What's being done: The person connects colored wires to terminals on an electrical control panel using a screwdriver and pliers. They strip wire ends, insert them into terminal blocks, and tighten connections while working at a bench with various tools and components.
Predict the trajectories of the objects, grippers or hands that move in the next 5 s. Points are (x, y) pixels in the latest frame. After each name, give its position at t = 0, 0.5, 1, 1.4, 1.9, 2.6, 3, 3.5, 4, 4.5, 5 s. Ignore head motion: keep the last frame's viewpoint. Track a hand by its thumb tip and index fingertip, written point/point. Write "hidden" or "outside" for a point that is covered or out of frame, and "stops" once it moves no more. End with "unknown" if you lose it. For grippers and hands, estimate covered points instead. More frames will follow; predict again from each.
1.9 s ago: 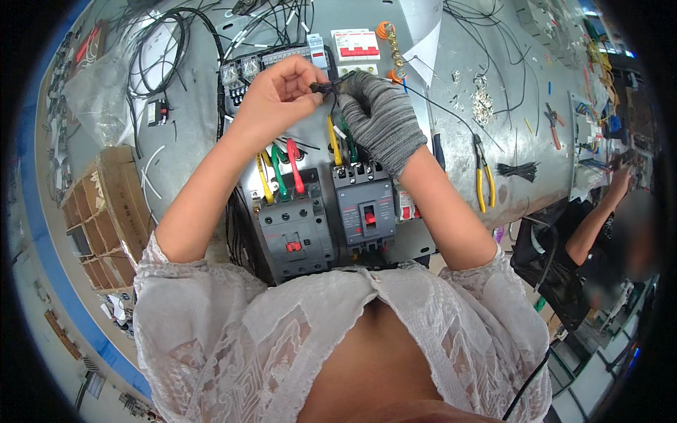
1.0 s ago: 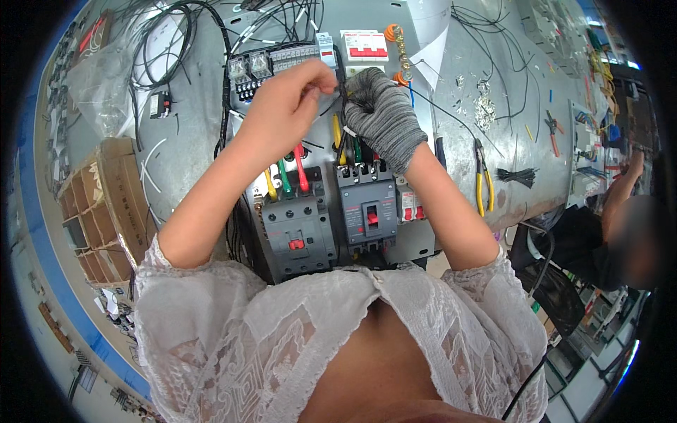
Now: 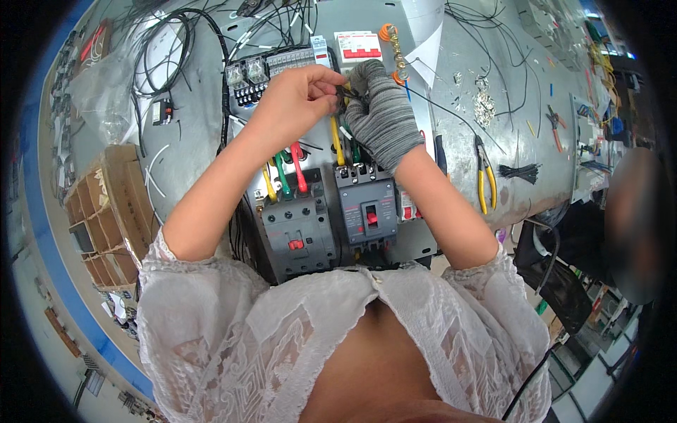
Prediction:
left hand: (329, 99)/(340, 84) (329, 89)/(338, 81) (325, 110)/(322, 103) (299, 37)/(320, 34) (276, 41)/(269, 45) (323, 110)/(333, 108) (318, 101)/(326, 87) (318, 103)/(324, 92) (338, 131)/(324, 108) (321, 121)/(328, 115) (292, 97)/(303, 96)
right hand: (349, 97)/(351, 82) (354, 94)/(354, 81) (343, 105)/(340, 91) (346, 106)/(329, 90) (352, 114)/(337, 91) (349, 101)/(344, 92) (349, 103)/(349, 98) (342, 102)/(347, 98) (344, 107)/(348, 103) (344, 102)/(348, 97) (345, 102)/(348, 89)

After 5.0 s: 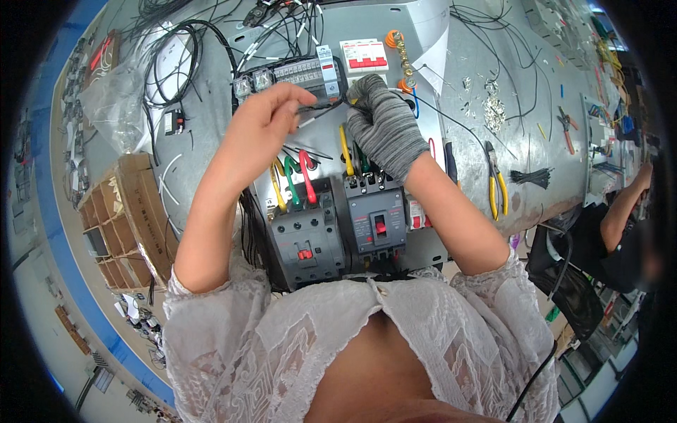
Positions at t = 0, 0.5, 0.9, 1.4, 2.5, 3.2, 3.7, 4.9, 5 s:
bundle of black wires with white sleeves: (341, 102) (345, 108) (344, 107) (346, 105) (341, 102) (351, 107) (352, 109) (347, 108) (345, 104)
left hand: (299, 109)/(310, 107) (328, 140)/(324, 142) (342, 145)/(336, 148) (320, 108)/(334, 101) (320, 108)/(323, 103) (334, 116)/(340, 107) (336, 117)/(349, 108) (338, 112)/(338, 110) (335, 111)/(335, 105)
right hand: (353, 112)/(356, 98) (352, 109)/(354, 96) (349, 112)/(353, 94) (351, 115)/(353, 98) (346, 111)/(352, 103) (355, 95)/(354, 93) (360, 101)/(359, 100) (351, 109)/(356, 103) (352, 109)/(355, 102)

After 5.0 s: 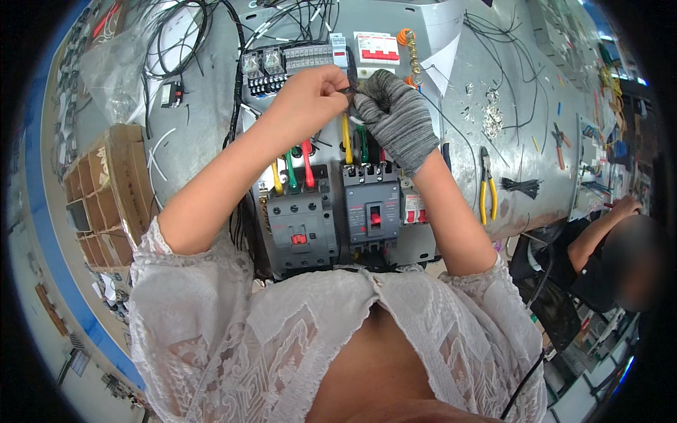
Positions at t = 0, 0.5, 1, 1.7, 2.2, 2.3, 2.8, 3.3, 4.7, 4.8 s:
bundle of black wires with white sleeves: (351, 93) (355, 87) (347, 95) (356, 94) (356, 96) (359, 97) (348, 95) (344, 96) (338, 88) (339, 89)
left hand: (341, 99)/(341, 93) (352, 95)/(340, 94) (343, 85)/(342, 99) (348, 91)/(351, 100) (357, 100)/(352, 101) (357, 101)/(351, 101) (352, 90)/(340, 87) (332, 76)/(329, 77) (329, 72)/(324, 64) (331, 74)/(326, 67)
right hand: (357, 99)/(361, 92) (361, 99)/(361, 92) (355, 104)/(356, 94) (366, 87)/(361, 91) (362, 99)/(360, 94) (362, 100)/(360, 97) (356, 89)/(357, 85) (402, 83)/(402, 69) (411, 97)/(393, 84) (409, 94)/(396, 82)

